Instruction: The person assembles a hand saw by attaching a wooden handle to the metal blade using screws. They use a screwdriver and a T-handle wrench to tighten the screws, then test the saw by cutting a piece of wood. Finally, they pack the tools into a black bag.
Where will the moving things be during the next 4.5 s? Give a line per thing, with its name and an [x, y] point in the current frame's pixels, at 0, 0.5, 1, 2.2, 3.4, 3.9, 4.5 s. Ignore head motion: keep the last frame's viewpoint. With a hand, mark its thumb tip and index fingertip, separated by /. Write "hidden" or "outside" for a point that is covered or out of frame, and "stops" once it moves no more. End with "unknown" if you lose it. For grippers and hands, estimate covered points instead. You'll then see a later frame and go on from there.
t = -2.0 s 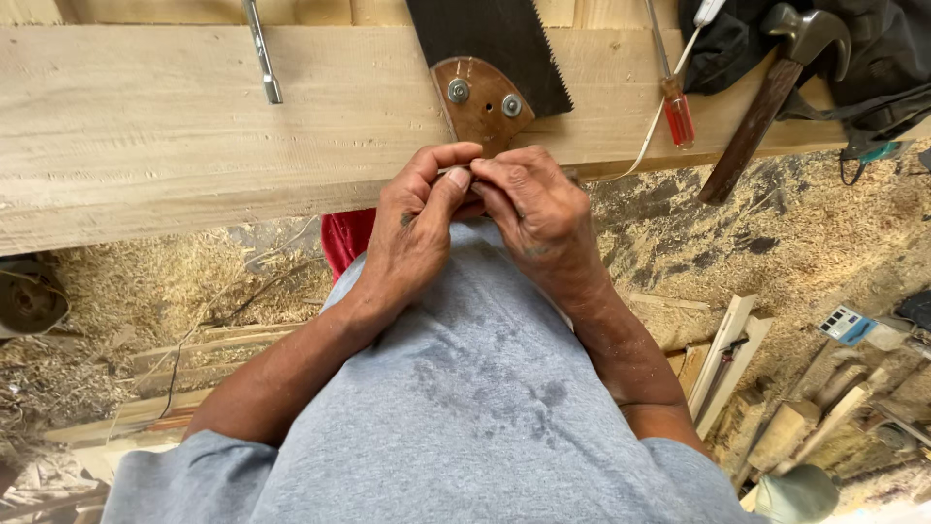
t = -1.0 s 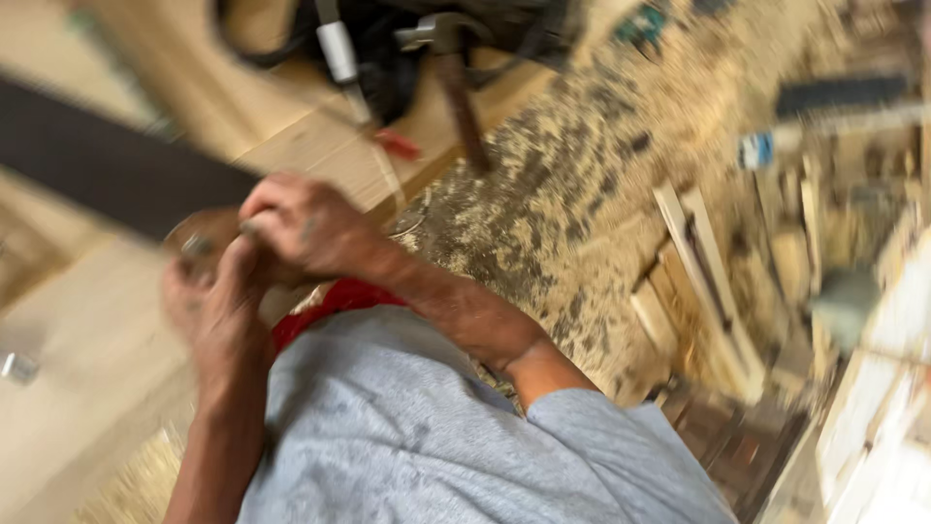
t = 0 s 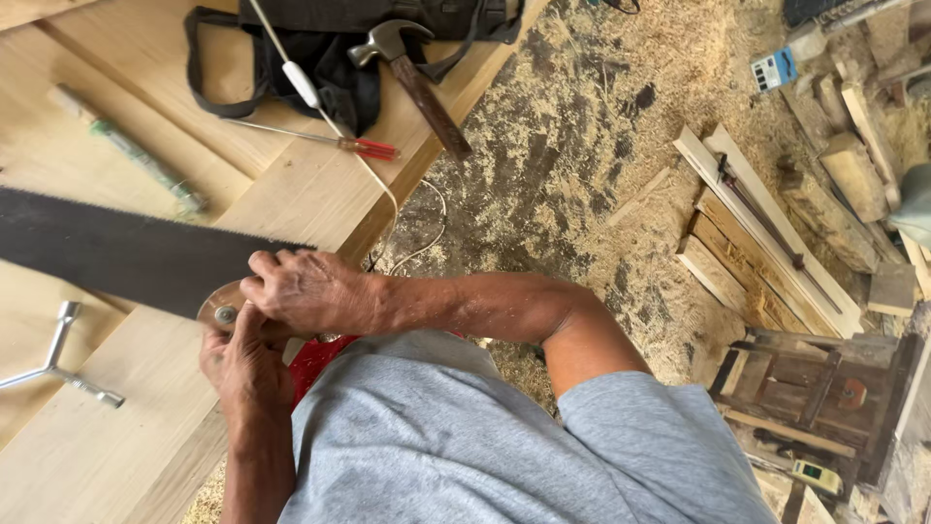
hand saw with wooden handle: [145, 265] [185, 222] [224, 254] [235, 257] [153, 306] [140, 300] outside
Y-shaped metal socket wrench: [51, 370] [51, 370] [51, 370] [51, 370] hidden [122, 136] [100, 287]
left hand: [253, 299]/[244, 294] [287, 271]/[290, 261] [277, 287]/[281, 266] [241, 300]/[276, 275] [233, 342]/[275, 298] [229, 329]/[263, 283] [206, 519]/[194, 469]
right hand: [261, 315]/[268, 281] [288, 291]/[304, 252] [287, 270]/[304, 246] [296, 175]/[313, 178] [19, 199]/[31, 193] [21, 294]/outside [97, 259]/[62, 259]

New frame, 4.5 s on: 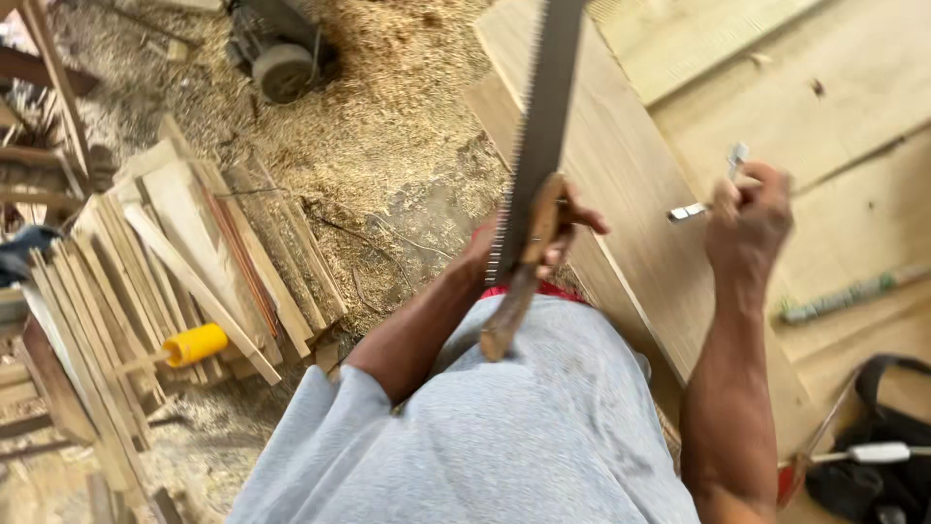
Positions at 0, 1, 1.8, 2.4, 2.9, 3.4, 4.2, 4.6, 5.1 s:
hand saw with wooden handle: [538, 153] [608, 195] [674, 257] [695, 244] [686, 260] [693, 267] [709, 264] [701, 268] [709, 267]
Y-shaped metal socket wrench: [724, 196] [717, 271] [770, 321] [791, 370] [779, 317] [766, 299] [733, 243] [711, 235] [723, 249]
left hand: [540, 202]/[579, 208] [606, 223]/[644, 245] [688, 236]/[702, 269] [676, 255]/[671, 267] [674, 282]/[664, 265] [672, 291]/[668, 272] [685, 294]/[671, 266] [681, 299]/[671, 270] [687, 296]/[676, 272]
right hand: [734, 194]/[744, 175] [707, 297]/[714, 282] [740, 338]/[750, 331] [780, 406]/[783, 394] [773, 338]/[765, 340] [757, 315]/[757, 335] [739, 289]/[753, 278] [726, 280]/[732, 266] [748, 289]/[753, 275]

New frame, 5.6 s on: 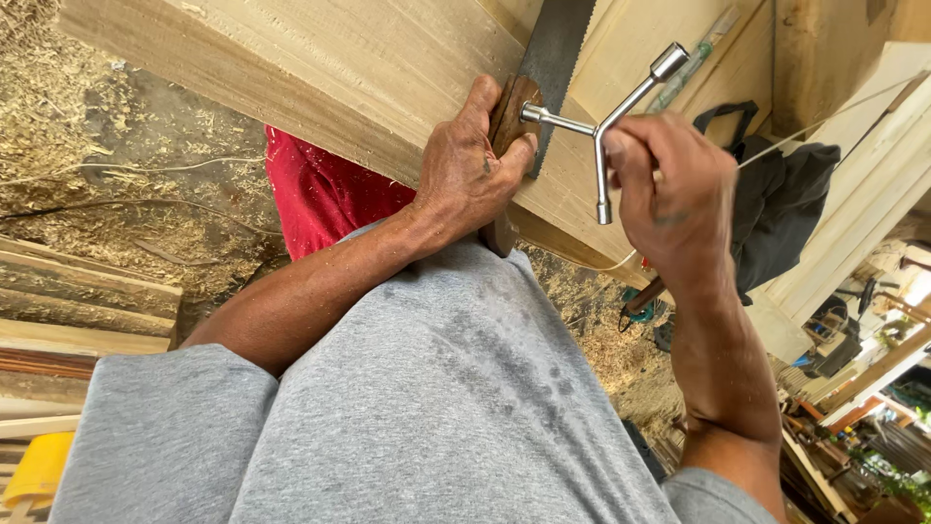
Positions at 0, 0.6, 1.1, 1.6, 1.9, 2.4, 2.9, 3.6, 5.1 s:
hand saw with wooden handle: [541, 84] [537, 100] [579, 101] [594, 126] [600, 136] [650, 143] [608, 122] [578, 103] [607, 101]
Y-shaped metal socket wrench: [598, 132] [647, 144] [651, 162] [662, 201] [662, 201] [662, 201] [609, 165] [593, 169] [684, 177]
red-handled screwdriver: [682, 219] [682, 219] [682, 219] [682, 219] [659, 261] [606, 358] [523, 63] [539, 1] [500, 28]
left hand: [525, 138]/[509, 110] [528, 162]/[509, 113] [560, 203]/[574, 119] [548, 210]/[583, 145] [572, 219]/[575, 152] [586, 221]/[634, 215] [583, 133]/[595, 126] [588, 109]/[589, 103] [483, 31]/outside
right hand: [618, 131]/[621, 137] [614, 138]/[616, 161] [603, 155]/[584, 134] [647, 196]/[657, 185] [642, 226]/[648, 223] [585, 288]/[572, 292] [580, 191]/[597, 177] [566, 160]/[591, 133] [638, 165]/[657, 140]

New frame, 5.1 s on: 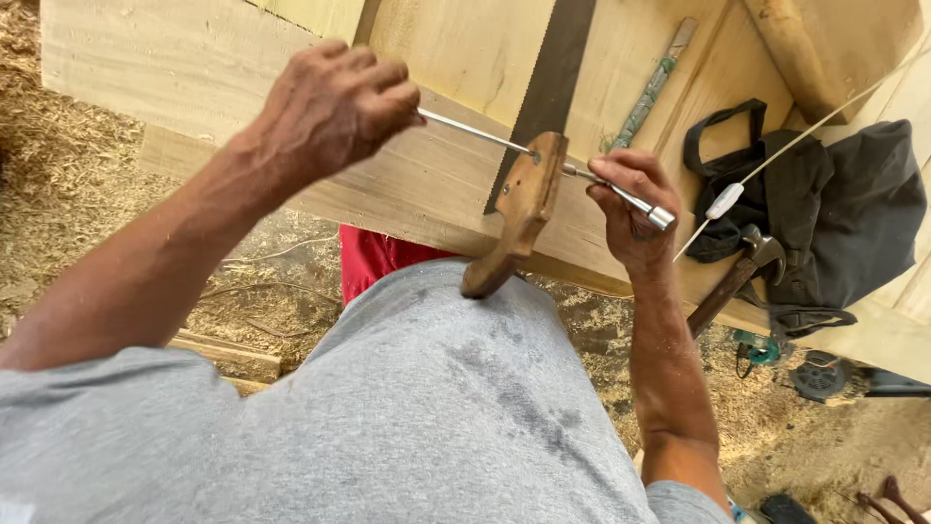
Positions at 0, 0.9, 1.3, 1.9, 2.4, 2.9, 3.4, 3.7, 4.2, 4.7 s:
hand saw with wooden handle: [538, 143] [539, 124] [533, 125] [523, 124] [530, 118] [524, 108] [530, 115] [520, 105] [524, 95] [519, 103]
Y-shaped metal socket wrench: [618, 191] [611, 173] [604, 176] [597, 175] [601, 173] [605, 170] [608, 177] [600, 173] [623, 145] [604, 148]
red-handled screwdriver: [429, 115] [431, 112] [430, 113] [430, 91] [431, 105] [429, 88] [426, 103] [365, 77] [365, 60] [359, 71]
left hand: [423, 118]/[399, 98] [425, 117]/[407, 105] [412, 110]/[411, 102] [421, 94]/[412, 82] [426, 108]/[410, 99] [425, 100]/[402, 88] [433, 116]/[414, 93] [479, 131]/[501, 118] [495, 123]/[497, 116] [496, 128]/[490, 114]
right hand: [585, 187]/[594, 163] [585, 174]/[597, 153] [571, 172]/[584, 149] [564, 177]/[577, 147] [573, 158]/[579, 143] [579, 153]/[579, 141] [561, 165]/[568, 141] [553, 159]/[556, 130] [555, 148]/[561, 148] [619, 158]/[638, 106]

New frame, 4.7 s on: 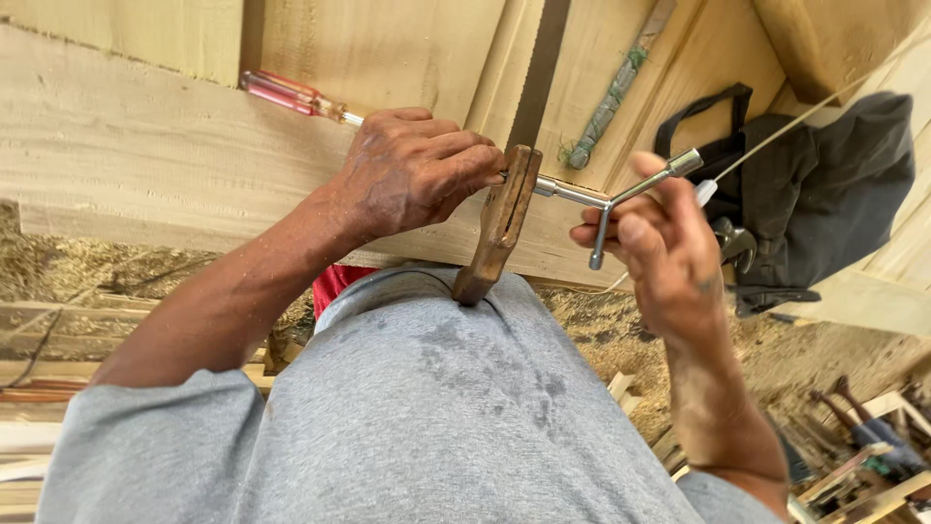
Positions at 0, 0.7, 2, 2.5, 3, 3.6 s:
hand saw with wooden handle: [521, 151] [496, 162] [483, 152] [464, 156] stops
Y-shaped metal socket wrench: [608, 204] [592, 213] [596, 217] [547, 211] [552, 217] [548, 193]
red-handled screwdriver: [346, 116] [359, 150] [367, 152] [350, 149] stops
left hand: [497, 179]/[490, 163] [369, 164]/[326, 147] [355, 118]/[370, 89] [333, 103]/[347, 90] [331, 110]/[348, 99] [334, 107]/[344, 99]
right hand: [624, 215]/[640, 155] [597, 208]/[596, 190] [523, 206]/[546, 238] [561, 229]/[526, 194] [574, 222]/[592, 195] [548, 176]/[534, 178]

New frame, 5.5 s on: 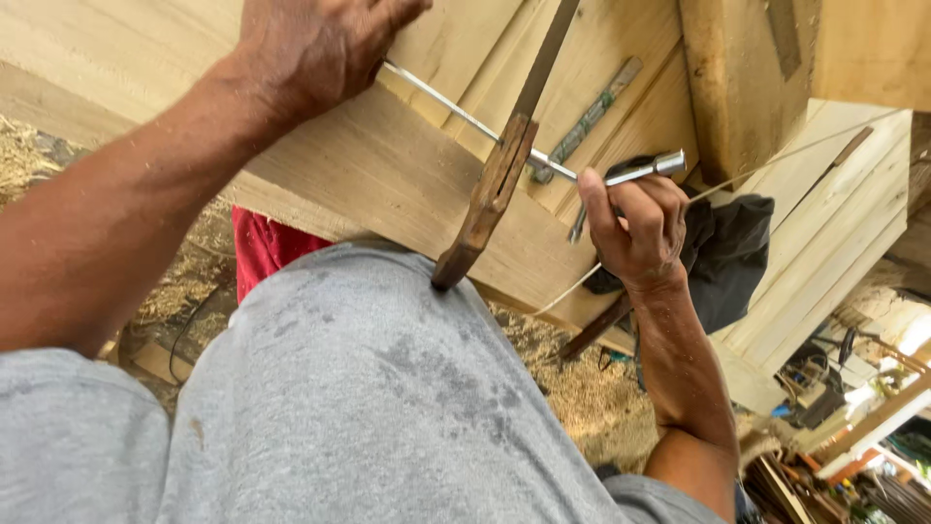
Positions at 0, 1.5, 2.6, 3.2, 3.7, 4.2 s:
hand saw with wooden handle: [516, 128] [515, 86] [512, 84] [513, 82] [509, 87] [495, 107]
Y-shaped metal socket wrench: [596, 183] [573, 203] [559, 204] [569, 200] [593, 163] [572, 176]
red-handled screwdriver: [400, 73] [387, 73] [371, 54] [371, 60] [362, 53] [364, 62]
left hand: [406, 18]/[419, 11] [433, 115]/[374, 73] [419, 94]/[364, 79] [421, 95]/[371, 75] [419, 96]/[369, 74] [410, 100]/[364, 78]
right hand: [598, 186]/[592, 180] [536, 168]/[550, 143] [522, 161]/[535, 138] [525, 160]/[541, 156] [541, 154]/[524, 172] [586, 186]/[609, 175]

